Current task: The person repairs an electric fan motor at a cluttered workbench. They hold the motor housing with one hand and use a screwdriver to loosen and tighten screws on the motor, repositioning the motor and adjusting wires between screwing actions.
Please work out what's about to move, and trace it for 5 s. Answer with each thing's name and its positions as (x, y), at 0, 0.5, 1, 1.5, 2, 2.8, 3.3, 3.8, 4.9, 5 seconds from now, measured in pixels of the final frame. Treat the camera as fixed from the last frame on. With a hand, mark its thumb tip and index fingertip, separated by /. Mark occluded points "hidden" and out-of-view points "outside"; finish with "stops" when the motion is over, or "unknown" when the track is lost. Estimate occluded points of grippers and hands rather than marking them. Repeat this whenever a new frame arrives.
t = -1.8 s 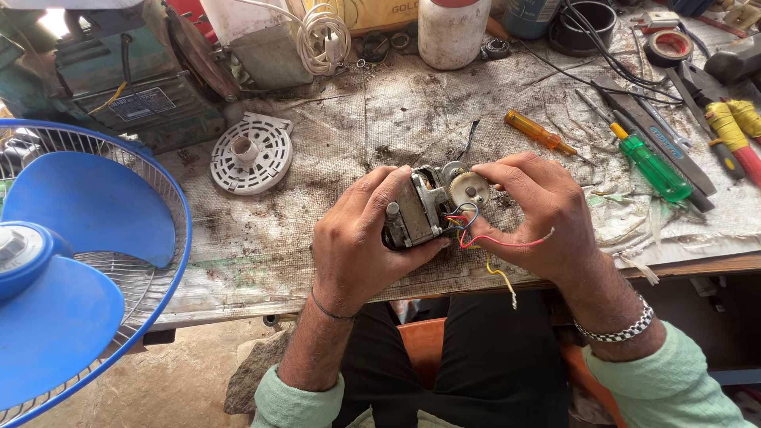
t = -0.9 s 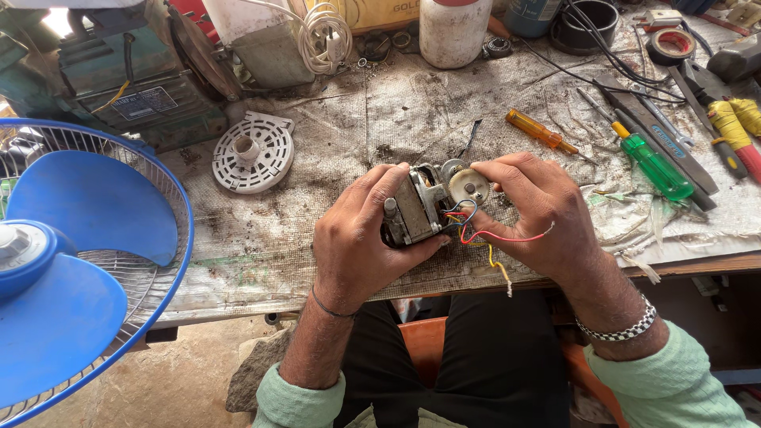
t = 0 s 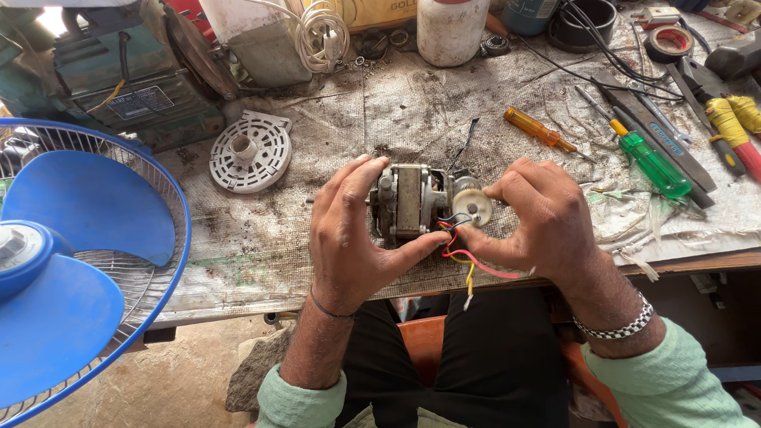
metal fan motor with wires: (420, 202) (420, 202) (419, 202) (424, 196) (424, 188) (419, 183) (411, 195) (412, 202) (380, 203) (384, 200)
green-handled screwdriver: (633, 143) (633, 143) (633, 143) (633, 143) (633, 143) (621, 145) (541, 198) (527, 215) (484, 237) (477, 243)
left hand: (442, 238)/(381, 164) (444, 242)/(380, 169) (435, 226)/(376, 159) (432, 224)/(384, 160) (425, 205)/(384, 162) (416, 196)/(372, 159) (371, 202)/(374, 137) (385, 174)/(376, 164) (391, 221)/(353, 149) (403, 248)/(359, 148)
right hand: (463, 229)/(496, 199) (461, 230)/(493, 197) (461, 237)/(495, 203) (457, 236)/(503, 217) (520, 162)/(539, 142) (624, 160)/(641, 125) (567, 202)/(554, 170) (543, 230)/(532, 196) (479, 255)/(468, 220) (474, 255)/(464, 219)

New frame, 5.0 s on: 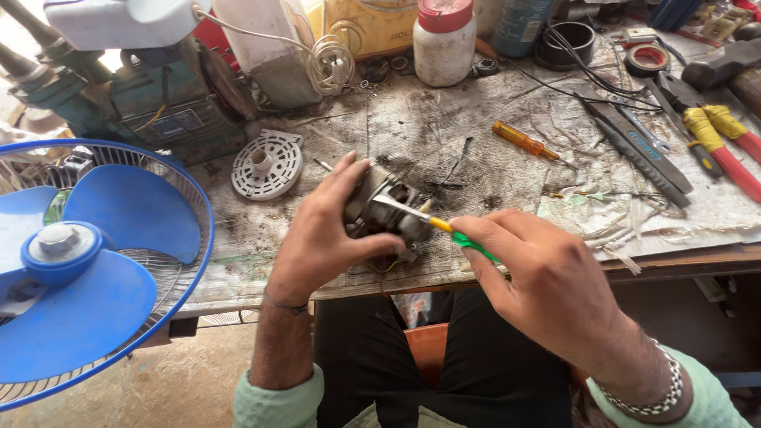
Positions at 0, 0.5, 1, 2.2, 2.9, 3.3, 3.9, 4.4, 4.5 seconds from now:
green-handled screwdriver: (457, 234) (454, 261) (454, 270) (462, 265) (476, 265) (468, 259) (470, 262) (475, 254) (475, 250)
left hand: (405, 252)/(364, 161) (415, 257)/(375, 160) (403, 242)/(373, 163) (405, 230)/(372, 168) (398, 241)/(380, 176) (396, 235)/(382, 177) (395, 235)/(380, 175) stops
right hand: (468, 255)/(457, 222) (473, 282)/(476, 264) (475, 293)/(471, 278) (464, 285)/(472, 247) (494, 284)/(487, 261) (476, 280)/(479, 245) (484, 278)/(486, 252) (506, 272)/(507, 251) (513, 263)/(513, 244)

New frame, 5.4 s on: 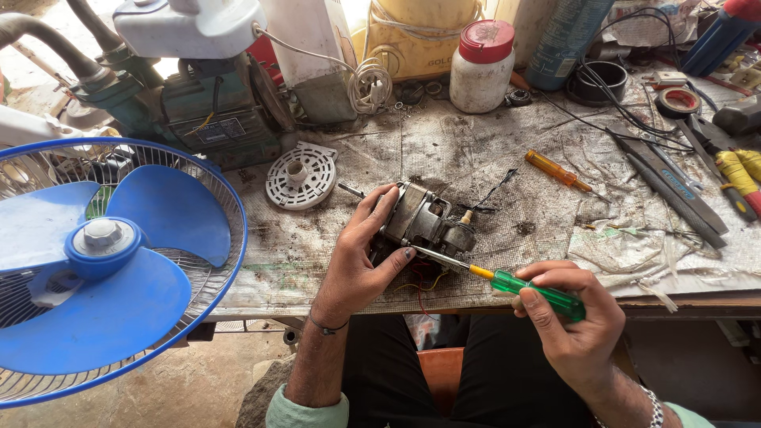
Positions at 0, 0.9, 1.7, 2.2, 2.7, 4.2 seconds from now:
left hand: (417, 254)/(400, 192) (408, 255)/(402, 193) (414, 252)/(401, 226) (416, 253)/(413, 246) (415, 253)/(415, 248) (412, 254)/(408, 239)
right hand: (525, 292)/(537, 280) (523, 296)/(532, 279) (542, 291)/(548, 278) (536, 289)/(540, 280) (526, 293)/(526, 272) (522, 313)/(516, 289)

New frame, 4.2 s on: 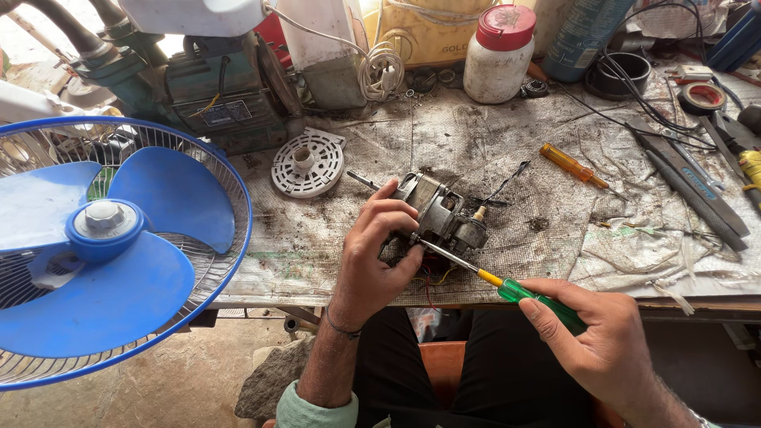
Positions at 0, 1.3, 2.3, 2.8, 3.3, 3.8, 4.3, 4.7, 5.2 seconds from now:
left hand: (418, 246)/(416, 231) (424, 243)/(427, 243) stops
right hand: (528, 310)/(523, 285) (516, 306)/(516, 280) (508, 307)/(505, 274) (506, 309)/(507, 274) (501, 307)/(504, 269) (499, 305)/(503, 269) (494, 303)/(505, 275) (498, 304)/(510, 279) (507, 309)/(511, 287)

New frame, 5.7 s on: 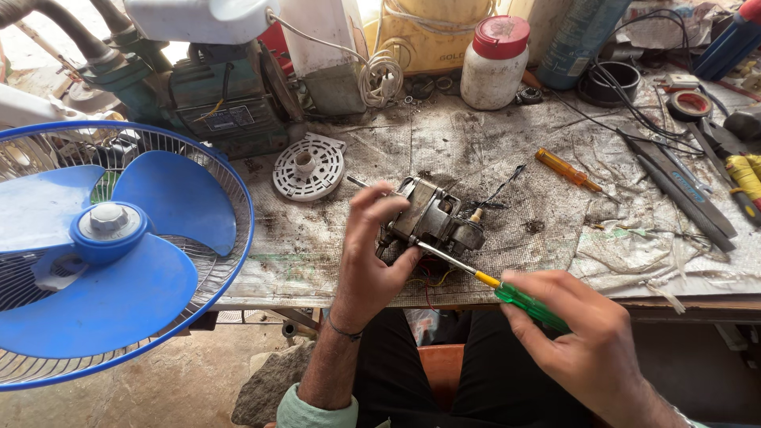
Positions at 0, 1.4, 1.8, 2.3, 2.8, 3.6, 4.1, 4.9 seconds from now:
left hand: (418, 246)/(408, 204) (417, 248)/(375, 179) stops

